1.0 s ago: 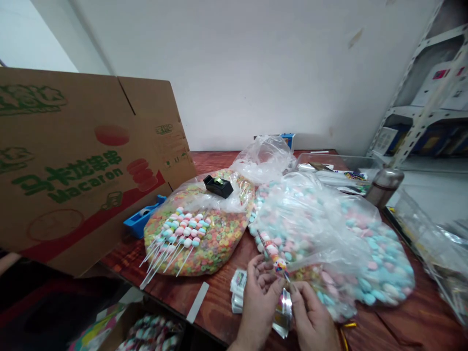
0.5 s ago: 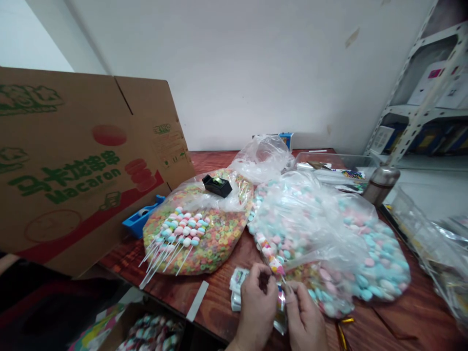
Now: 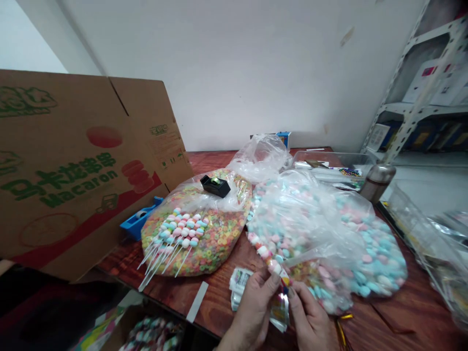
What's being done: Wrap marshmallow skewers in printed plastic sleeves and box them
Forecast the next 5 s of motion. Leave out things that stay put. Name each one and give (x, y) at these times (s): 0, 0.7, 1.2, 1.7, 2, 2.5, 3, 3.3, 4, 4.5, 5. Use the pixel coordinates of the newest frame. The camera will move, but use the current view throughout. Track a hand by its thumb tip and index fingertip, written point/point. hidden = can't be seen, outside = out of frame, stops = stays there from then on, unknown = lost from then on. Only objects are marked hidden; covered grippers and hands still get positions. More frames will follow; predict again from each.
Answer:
marshmallow skewer in printed sleeve: (271, 263) (275, 262) (267, 254) (261, 255) (259, 255) (293, 273) (294, 270) (284, 257) (282, 250) stops
left hand: (280, 273)/(284, 270) (287, 285)/(290, 279) (280, 276)/(277, 272) (275, 277)/(271, 273) (272, 276)/(269, 274) (269, 283)/(280, 286) (275, 284)/(284, 280) (281, 272)/(282, 277) (273, 269)/(279, 268) stops
right hand: (289, 292)/(283, 288) (285, 287)/(292, 313) (360, 343)/(351, 335) (361, 343)/(353, 342) (321, 332)/(313, 327) (299, 300)/(296, 303) (281, 293)/(281, 296) (284, 281)/(282, 286) (279, 278)/(275, 279) (277, 271)/(275, 281) (279, 274)/(273, 278)

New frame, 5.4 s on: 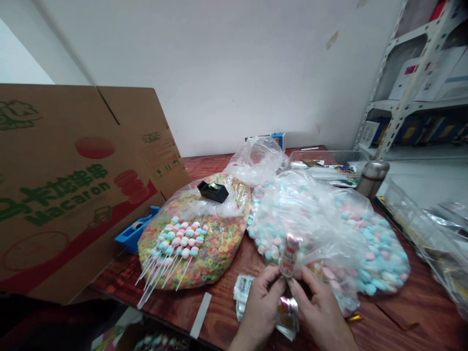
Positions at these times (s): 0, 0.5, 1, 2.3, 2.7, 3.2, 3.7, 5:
marshmallow skewer in printed sleeve: (289, 257) (288, 259) (280, 257) outside outside hidden hidden hidden
printed clear plastic sleeve: hidden hidden hidden (271, 309) (271, 309) (271, 309) (264, 295) (273, 295)
left hand: (288, 278)/(296, 269) (283, 280)/(294, 272) (288, 283)/(292, 269) outside outside outside (196, 339)/(199, 325) (279, 294)/(280, 290)
right hand: (288, 280)/(289, 289) (283, 285)/(279, 274) (287, 287)/(283, 292) unknown

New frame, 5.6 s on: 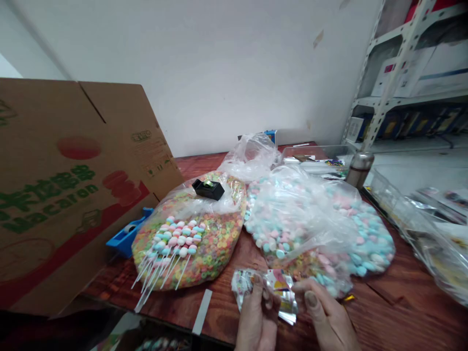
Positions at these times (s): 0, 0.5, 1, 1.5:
left hand: (259, 275)/(263, 291) (263, 280)/(260, 286) (272, 281)/(268, 285) (258, 280)/(258, 288)
right hand: (303, 295)/(293, 301) (289, 300)/(283, 287) (289, 306)/(280, 300) (282, 310)/(276, 293)

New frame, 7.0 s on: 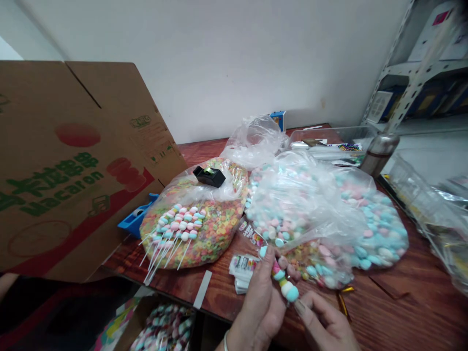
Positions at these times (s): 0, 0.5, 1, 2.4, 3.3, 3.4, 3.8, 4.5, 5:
pastel marshmallow skewer: (279, 275) (279, 273) (279, 273) (273, 263) (269, 263) (269, 262) (273, 262) (272, 267) (271, 262)
left hand: (272, 249)/(280, 257) (261, 238)/(263, 233) (267, 243)/(275, 250) (263, 237)/(266, 236) (267, 242)/(270, 244) (269, 242)/(270, 244) (278, 248)/(282, 254) (263, 237)/(265, 245) (264, 240)/(270, 243)
right hand: (299, 305)/(305, 326) (303, 304)/(301, 320) (298, 304)/(296, 318) (303, 306)/(293, 288) (294, 288)/(291, 307) (292, 296)/(291, 309) (295, 296)/(287, 298) (299, 305)/(292, 301) (295, 283)/(290, 306)

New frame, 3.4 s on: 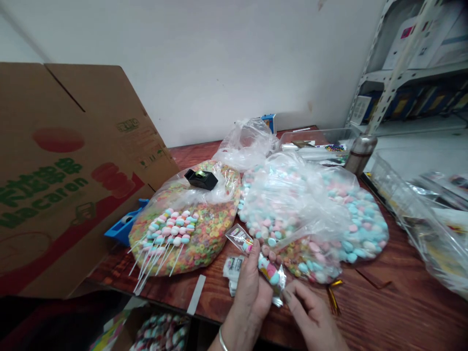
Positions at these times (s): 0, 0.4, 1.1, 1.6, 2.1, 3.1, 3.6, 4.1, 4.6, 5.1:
printed clear plastic sleeve: (255, 255) (259, 254) (258, 261) (256, 256) (261, 255) (263, 252) (262, 251) (267, 252) (274, 269) (275, 269)
pastel marshmallow skewer: (262, 262) (265, 262) (264, 267) (263, 263) (265, 259) (271, 262) (269, 259) (274, 261) (275, 275) (275, 272)
left hand: (260, 242)/(262, 245) (270, 247)/(273, 254) (255, 238)/(257, 246) (256, 241)/(262, 244) (258, 240)/(262, 242) (268, 252)/(280, 256) (262, 245)/(267, 246) (270, 246)/(275, 250) (283, 259)/(287, 259) (284, 296)/(278, 256)
right hand: (283, 294)/(284, 307) (286, 294)/(280, 296) (291, 303)/(284, 300) (286, 281)/(282, 305) (289, 298)/(279, 291) (289, 291)/(286, 303) (293, 288)/(293, 303) (288, 290)/(286, 305) (292, 294)/(280, 285) (288, 294)/(282, 291)

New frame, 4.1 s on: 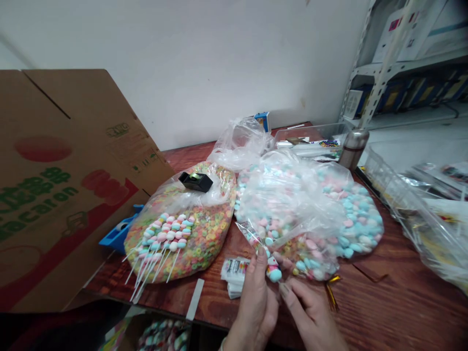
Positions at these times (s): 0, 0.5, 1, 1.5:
printed clear plastic sleeve: (262, 253) (270, 270) (271, 270) (273, 268)
pastel marshmallow skewer: (269, 262) (271, 277) (271, 273) (272, 273)
left hand: (265, 247)/(270, 251) (278, 260)/(282, 259) (280, 298)/(273, 257) (279, 291)/(274, 260)
right hand: (284, 291)/(283, 306) (288, 294)/(277, 286) (284, 295)/(279, 292) (280, 292)/(274, 290)

